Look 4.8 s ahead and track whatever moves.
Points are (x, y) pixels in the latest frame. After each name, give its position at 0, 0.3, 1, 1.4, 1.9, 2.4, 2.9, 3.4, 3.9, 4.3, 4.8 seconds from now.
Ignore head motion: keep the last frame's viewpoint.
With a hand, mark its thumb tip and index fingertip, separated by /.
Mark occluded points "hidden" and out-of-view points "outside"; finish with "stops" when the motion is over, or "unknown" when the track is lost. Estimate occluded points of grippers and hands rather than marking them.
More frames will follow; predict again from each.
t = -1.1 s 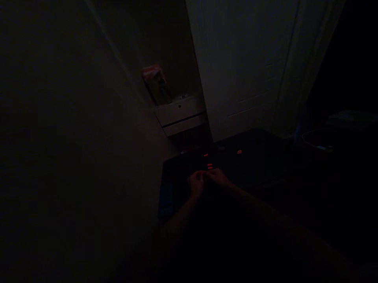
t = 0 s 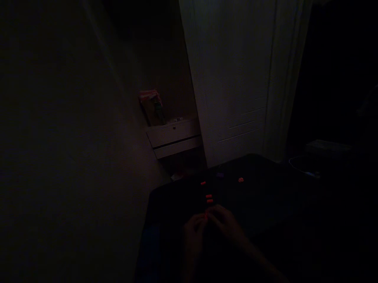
left hand: (207, 218)/(207, 217) (208, 217)/(208, 220) (203, 214)/(206, 223) (203, 215)/(206, 220) (203, 216)/(207, 219) (207, 217)/(207, 218) (209, 219)/(209, 218) (205, 218)/(209, 223) (205, 217)/(209, 226) stops
right hand: (207, 213)/(205, 214) (208, 214)/(206, 217) (203, 221)/(200, 217) (204, 223)/(200, 217) (206, 216)/(205, 216) (210, 214)/(205, 212) (209, 219)/(202, 215) (206, 222)/(199, 216) (205, 224)/(202, 217) (207, 217)/(205, 216) (208, 217)/(206, 217)

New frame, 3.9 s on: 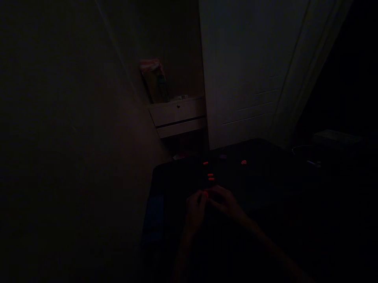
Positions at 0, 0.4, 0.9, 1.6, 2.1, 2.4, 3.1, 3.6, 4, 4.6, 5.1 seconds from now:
left hand: (206, 192)/(209, 200) (204, 189)/(208, 199) (206, 190)/(209, 200) (206, 190)/(209, 199) (209, 192)/(210, 189) (210, 194)/(210, 193) (206, 192)/(208, 195) (208, 192)/(207, 192) (206, 191)/(209, 194) (208, 193)/(210, 196) (206, 192)/(210, 199)
right hand: (206, 198)/(204, 192) (209, 193)/(207, 191) (210, 192)/(207, 192) (212, 189)/(209, 194) (211, 189)/(208, 190) (211, 189)/(210, 193) (210, 191)/(205, 188) (211, 190)/(205, 187) (207, 196)/(202, 189) stops

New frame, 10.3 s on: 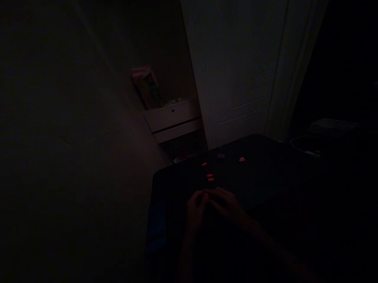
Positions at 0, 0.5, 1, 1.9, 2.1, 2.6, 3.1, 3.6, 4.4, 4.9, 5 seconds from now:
right hand: (209, 200)/(204, 191) (209, 199)/(205, 191) (210, 201)/(206, 194) (208, 199)/(205, 195) (209, 197)/(208, 194) (210, 199)/(207, 198) (210, 199)/(207, 198) (210, 198)/(206, 195) stops

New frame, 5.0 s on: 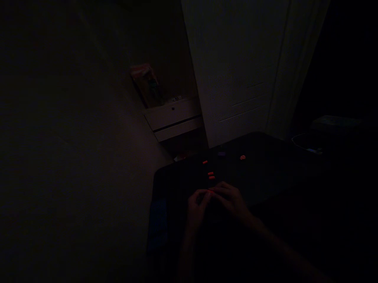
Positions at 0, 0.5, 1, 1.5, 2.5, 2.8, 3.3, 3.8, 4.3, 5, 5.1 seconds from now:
small orange clay piece: (210, 191) (206, 191) (209, 192) (203, 193) (208, 191) (206, 193) (201, 193) (207, 191) stops
left hand: (211, 193)/(211, 193) (207, 192)/(208, 195) (209, 193)/(207, 191) (201, 189)/(205, 194) (210, 194)/(207, 190) (208, 194)/(206, 192) (200, 188)/(203, 197) (208, 194)/(206, 191) (208, 192)/(209, 193) (208, 190)/(211, 197) (207, 189)/(211, 198)

